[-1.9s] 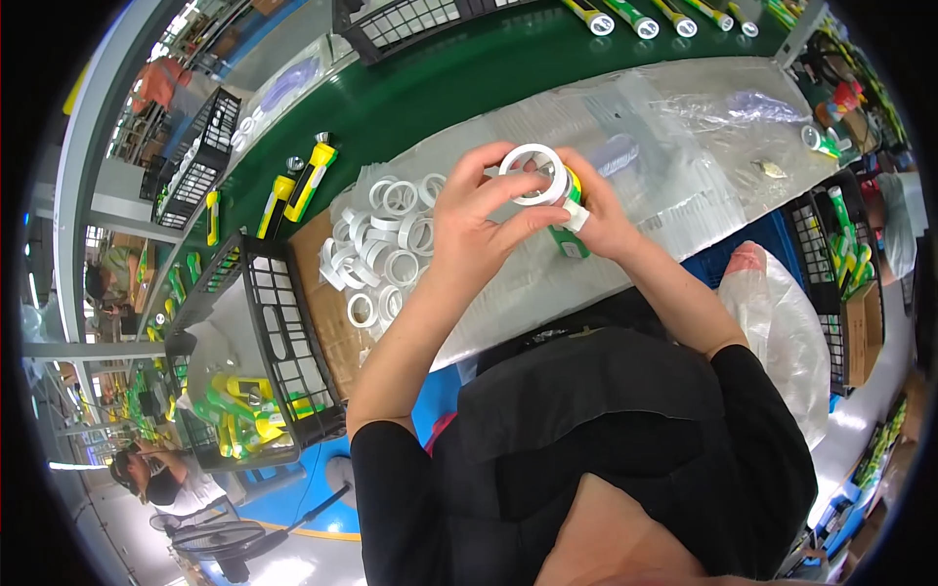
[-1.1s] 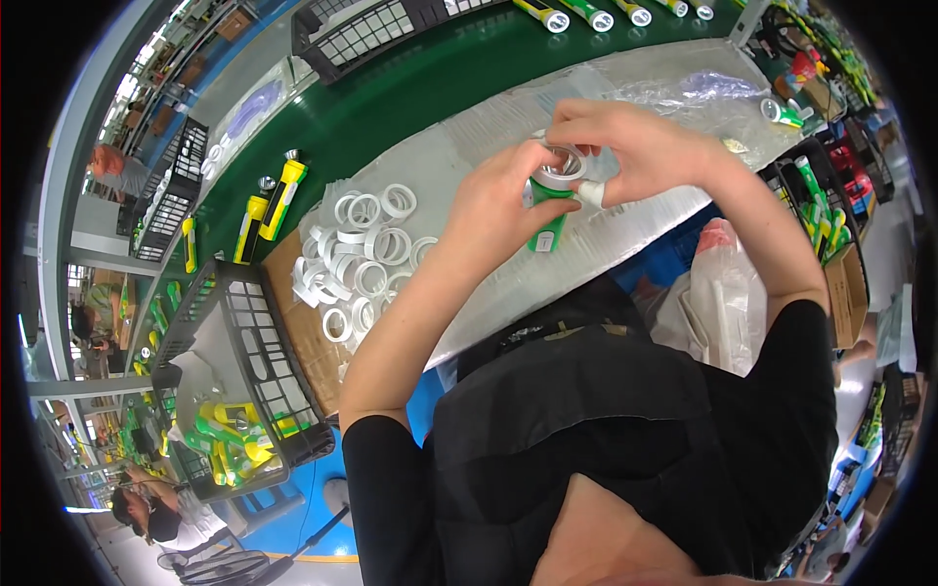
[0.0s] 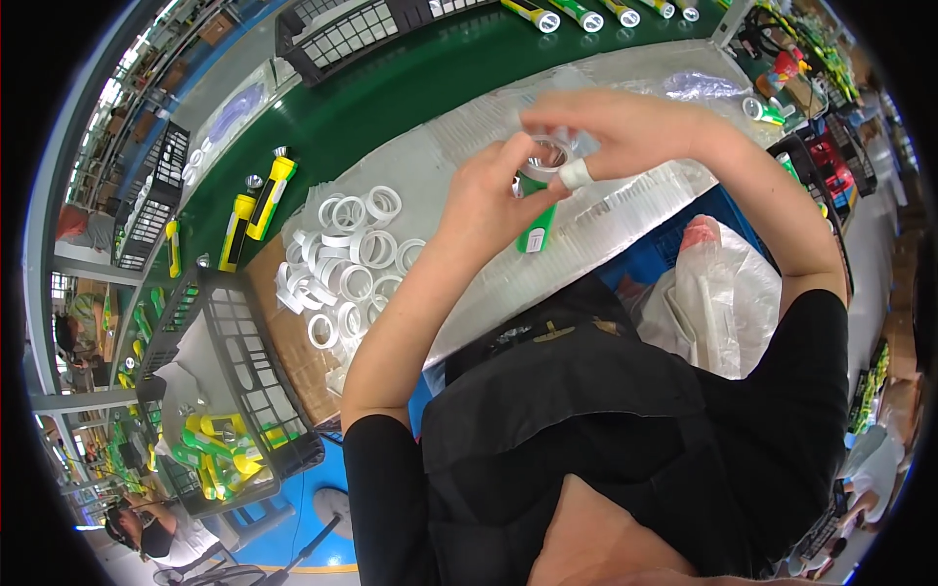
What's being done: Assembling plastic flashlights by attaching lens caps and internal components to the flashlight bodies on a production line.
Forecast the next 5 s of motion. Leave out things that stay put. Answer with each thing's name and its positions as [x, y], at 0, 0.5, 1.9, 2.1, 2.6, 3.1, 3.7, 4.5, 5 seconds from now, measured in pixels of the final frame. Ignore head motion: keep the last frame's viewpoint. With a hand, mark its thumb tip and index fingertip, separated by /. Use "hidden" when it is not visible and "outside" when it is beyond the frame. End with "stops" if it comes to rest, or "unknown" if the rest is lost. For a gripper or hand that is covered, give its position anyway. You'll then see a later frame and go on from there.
green and yellow flashlight: [538, 211] [547, 189] [513, 23] stops
green and yellow flashlight: [270, 195] [270, 195] [379, 128] [456, 178] [534, 283] [560, 265] [538, 271] [500, 206] [513, 205]
white plastic lens ring: [547, 154] [570, 153] [529, 33] stops
white plastic lens ring: hidden hidden hidden hidden [412, 256] [412, 256] [412, 256] [414, 227] [479, 167]
left hand: [565, 196]/[544, 162] [562, 200]/[538, 117] [442, 128]/[399, 90] [439, 136]/[417, 107] [492, 217]/[516, 205] [493, 199]/[468, 166] [507, 249]/[514, 210] [427, 246]/[426, 203] [497, 212]/[484, 176]
right hand: [543, 180]/[558, 136] [570, 171]/[557, 130] [422, 98]/[422, 93] [484, 147]/[466, 141] [504, 261]/[485, 230] [546, 218]/[521, 207] [516, 243]/[495, 231] [500, 179]/[482, 156] [493, 196]/[477, 156]

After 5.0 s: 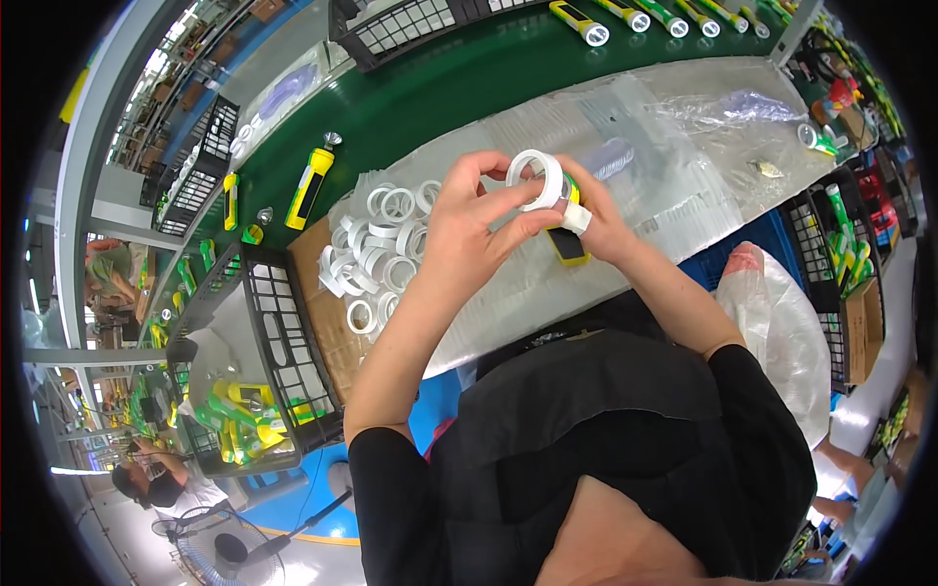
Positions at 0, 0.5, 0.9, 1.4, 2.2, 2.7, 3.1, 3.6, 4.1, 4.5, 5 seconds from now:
green and yellow flashlight: [564, 223] [583, 230] [589, 232] [587, 239] [591, 206] [502, 68] [549, 21] [573, 26] stops
green and yellow flashlight: [309, 188] [309, 188] [309, 188] [309, 188] [309, 188] [309, 188] [335, 160] [570, 148] [568, 284] [577, 277] [590, 272]
white plastic lens ring: [533, 179] [590, 175] [597, 183] [600, 176] [637, 176] [554, 53] [566, 39] [592, 37] stops
left hand: [547, 223]/[538, 186] [592, 224]/[584, 179] [609, 219]/[594, 183] [607, 212]/[599, 179] [605, 252]/[572, 132] [464, 107]/[436, 66] [345, 167]/[330, 147] [514, 173]/[512, 159] [525, 224]/[545, 219] [530, 210]/[536, 182] [542, 215]/[533, 173]
right hand: [544, 205]/[531, 162] [611, 197]/[595, 149] [634, 190]/[611, 174] [603, 194]/[617, 159] [622, 206]/[614, 149] [548, 46]/[546, 38] [552, 36]/[571, 21] [549, 134]/[530, 115] [541, 273]/[524, 248] [560, 232]/[544, 216] [579, 223]/[558, 217]

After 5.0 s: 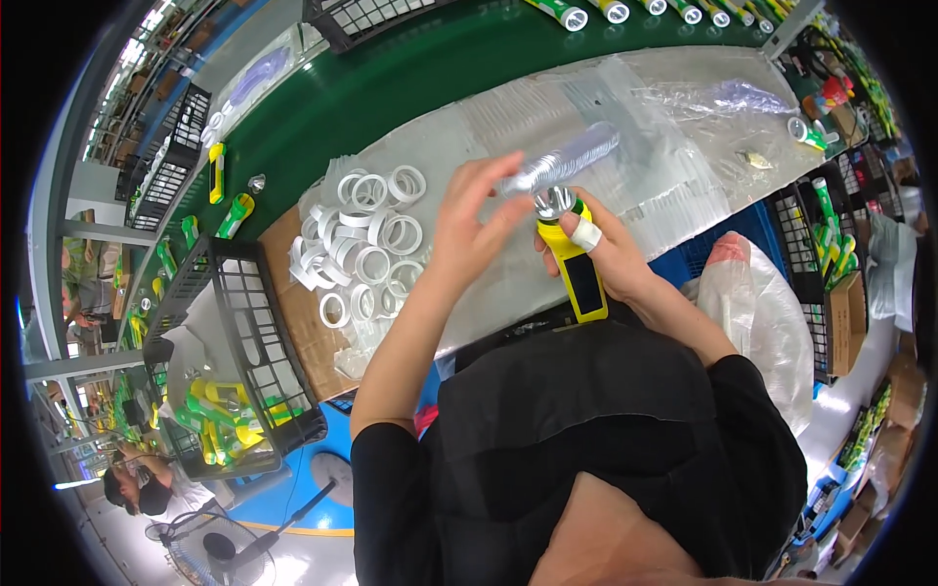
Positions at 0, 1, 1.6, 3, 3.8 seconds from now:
green and yellow flashlight: [575, 265] [523, 299] [525, 216] [560, 216] [600, 227]
white plastic lens ring: [406, 183] [406, 183] [421, 169] [574, 151] [572, 164]
left hand: [521, 202]/[513, 157] [503, 254]/[527, 218] [426, 200]/[418, 161] [584, 197]/[577, 158] [569, 192]/[563, 156]
right hand: [562, 211]/[539, 204] [515, 258]/[498, 239] [520, 191]/[505, 158] [600, 173]/[585, 141] [561, 183]/[585, 145]

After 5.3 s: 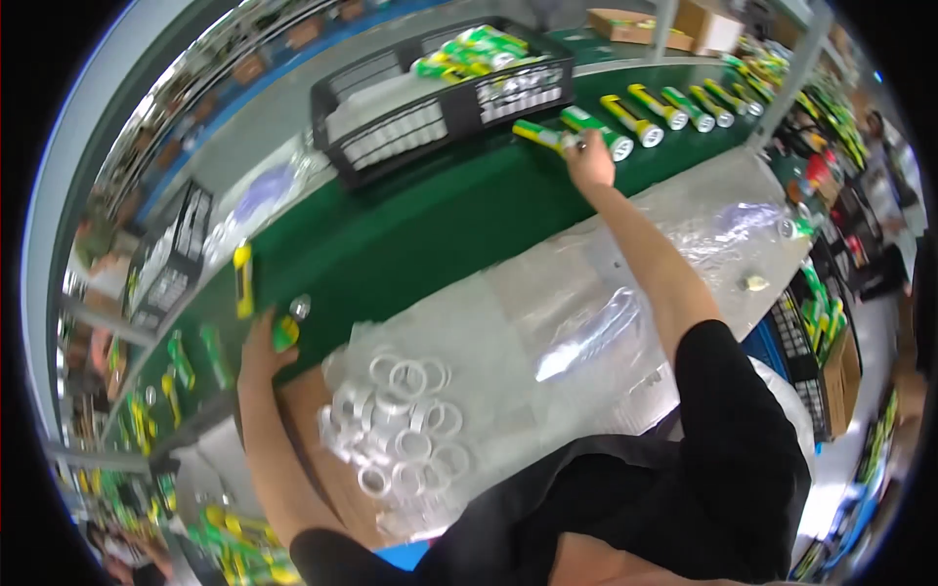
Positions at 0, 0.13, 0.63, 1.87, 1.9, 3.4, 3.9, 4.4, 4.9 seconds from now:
green and yellow flashlight: [547, 139] [569, 139] [606, 143] stops
green and yellow flashlight: [283, 335] [293, 320] [585, 347] [632, 466] [629, 468] [586, 499] [624, 477] [651, 482] [650, 479]
white plastic lens ring: [576, 148] [590, 159] [625, 159] stops
white plastic lens ring: [441, 420] [441, 420] [441, 420] [441, 420] [441, 420] [448, 416] [572, 399] [598, 390] [640, 387]
left hand: [293, 354]/[271, 304] [295, 339]/[283, 299] [465, 286]/[459, 255] [580, 396]/[571, 348] [577, 370]/[558, 327] [461, 421]/[467, 378] [562, 409]/[552, 387] [589, 405]/[588, 374] [632, 398]/[630, 371]
right hand: [567, 137]/[587, 133] [577, 157]/[595, 139] [493, 326]/[494, 275] [585, 418]/[566, 394] [590, 415]/[572, 393] [583, 385]/[556, 347] [578, 385]/[565, 344] [596, 383]/[588, 322] [651, 382]/[635, 360]

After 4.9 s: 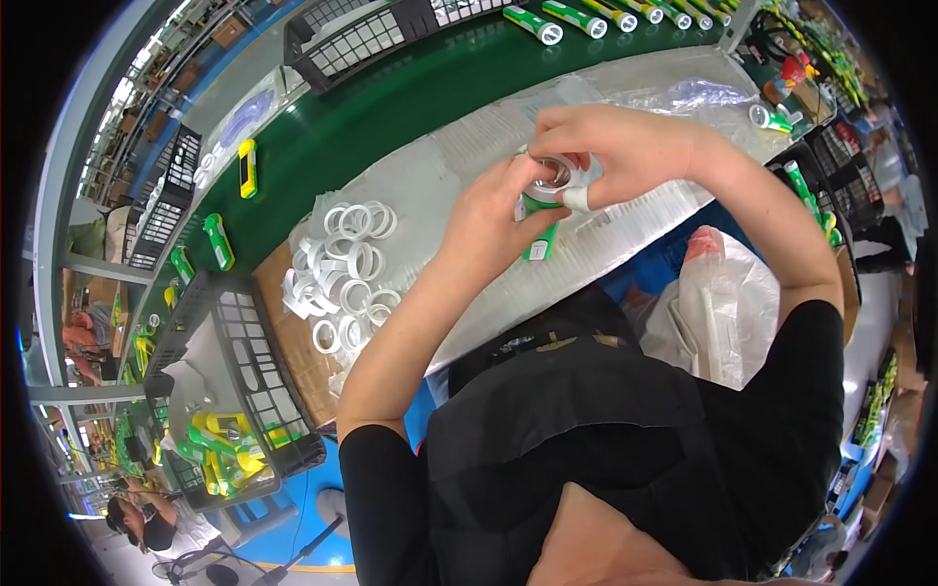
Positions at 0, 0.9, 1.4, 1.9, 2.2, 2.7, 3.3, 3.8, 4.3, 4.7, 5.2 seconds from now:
green and yellow flashlight: [542, 220] [542, 224] [541, 225] [541, 224] [543, 230] [534, 210] [442, 93] [518, 35] stops
green and yellow flashlight: [246, 168] [246, 168] [246, 168] [246, 168] [246, 168] [246, 168] [246, 168] [269, 149] [461, 164] [522, 282] [535, 296]
white plastic lens ring: [548, 173] [552, 164] [554, 167] [553, 165] [553, 169] [530, 163] [471, 132] [539, 57] [520, 41] stops
left hand: [564, 216]/[550, 178] [567, 201]/[552, 170] [568, 202]/[557, 169] [570, 201]/[558, 169] [574, 202]/[559, 170] [549, 196]/[526, 168] [481, 153]/[459, 93] [282, 158]/[260, 149] [461, 204]/[430, 157] [482, 212]/[495, 195] [534, 270]/[548, 218]
right hand: [579, 193]/[554, 167] [548, 172]/[565, 139] [550, 187]/[562, 147] [550, 190]/[574, 147] [545, 191]/[570, 148] [521, 235]/[531, 181] [478, 115]/[446, 96] [536, 27]/[505, 19] [452, 142]/[446, 144] [500, 294]/[479, 263] [498, 271]/[493, 236]

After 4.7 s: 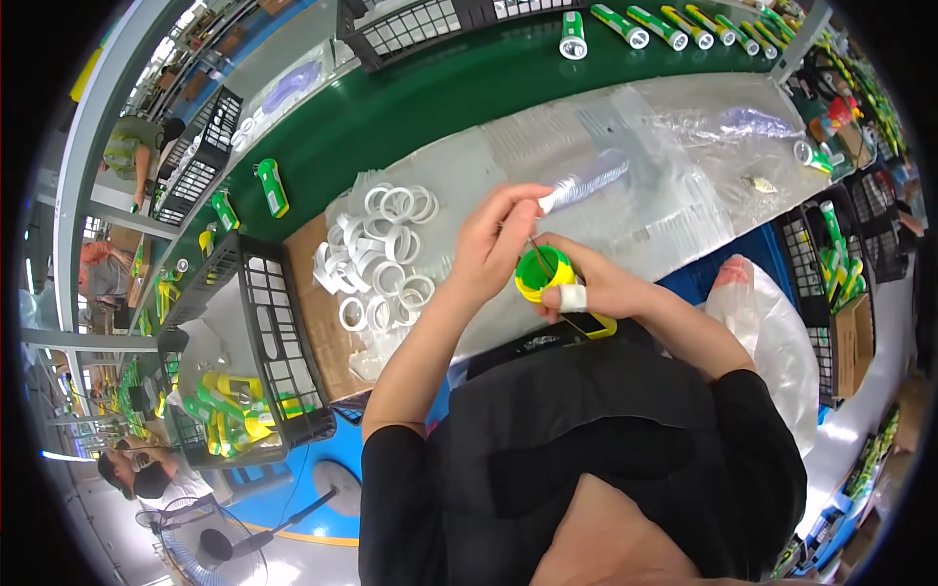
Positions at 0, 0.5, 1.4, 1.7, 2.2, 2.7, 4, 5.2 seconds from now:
green and yellow flashlight: [563, 290] [574, 306] [564, 294] [531, 308] [537, 227] [563, 237] [577, 250] [561, 275]
white plastic lens ring: [416, 292] [416, 292] [416, 292] [416, 292] [431, 245] [535, 196] [598, 184] [631, 248]
left hand: [530, 214]/[544, 199] [575, 279]/[593, 229] [537, 271]/[550, 230] [519, 272]/[540, 235] [449, 272]/[432, 256] [540, 241]/[534, 201] [607, 221]/[595, 188] [593, 310]/[609, 280]
right hand: [537, 297]/[519, 263] [537, 274]/[535, 238] [542, 266]/[525, 250] [529, 260]/[514, 237] [539, 201]/[529, 172] [545, 219]/[534, 170] [611, 204]/[622, 162] [597, 252]/[583, 202]

